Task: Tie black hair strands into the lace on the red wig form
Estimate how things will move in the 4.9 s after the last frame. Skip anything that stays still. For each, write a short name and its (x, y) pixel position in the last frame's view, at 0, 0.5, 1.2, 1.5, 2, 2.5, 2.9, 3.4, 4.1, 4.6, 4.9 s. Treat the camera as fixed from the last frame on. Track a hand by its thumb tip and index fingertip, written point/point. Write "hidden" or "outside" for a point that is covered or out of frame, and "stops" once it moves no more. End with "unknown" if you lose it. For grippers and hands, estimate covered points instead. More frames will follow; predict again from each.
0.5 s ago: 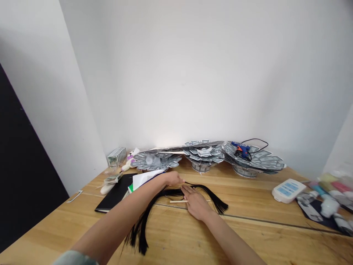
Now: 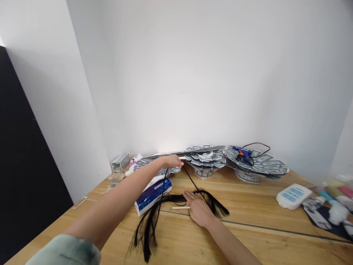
wooden-handled hook needle: (182, 208) (182, 208) (182, 204) (182, 200) (184, 198) (190, 192) (194, 187) (206, 181) (206, 195) (194, 229) (197, 251)
thin strand of black hair: (181, 163) (148, 106) (80, 93) (166, 174) (183, 183) (179, 185) (174, 192) (153, 187) (133, 240) (160, 262) (159, 256)
left hand: (185, 164)/(182, 165) (149, 103)/(149, 107) (89, 90)/(90, 95) (164, 164)/(161, 164) (184, 188)/(180, 185) (179, 193)/(177, 189) (175, 197)/(172, 192) (155, 186)/(153, 186) (144, 222)/(132, 247) (152, 255)/outside (150, 255)/outside

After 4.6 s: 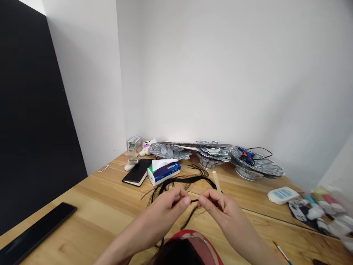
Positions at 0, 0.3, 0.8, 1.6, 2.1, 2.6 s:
wooden-handled hook needle: (218, 187) (220, 198) (209, 200) (218, 195) (219, 201) (221, 198)
thin strand of black hair: (194, 201) (194, 197) (188, 189) (186, 189) (193, 198) (195, 196)
left hand: (192, 195)/(190, 207) (192, 193)/(193, 210) (189, 181)/(194, 193) (185, 187)/(184, 202) (194, 195)/(188, 211) (194, 190)/(192, 194)
right hand: (196, 195)/(201, 211) (196, 189)/(198, 208) (193, 188)/(190, 203) (194, 191)/(186, 189) (193, 200)/(187, 206) (197, 196)/(197, 206)

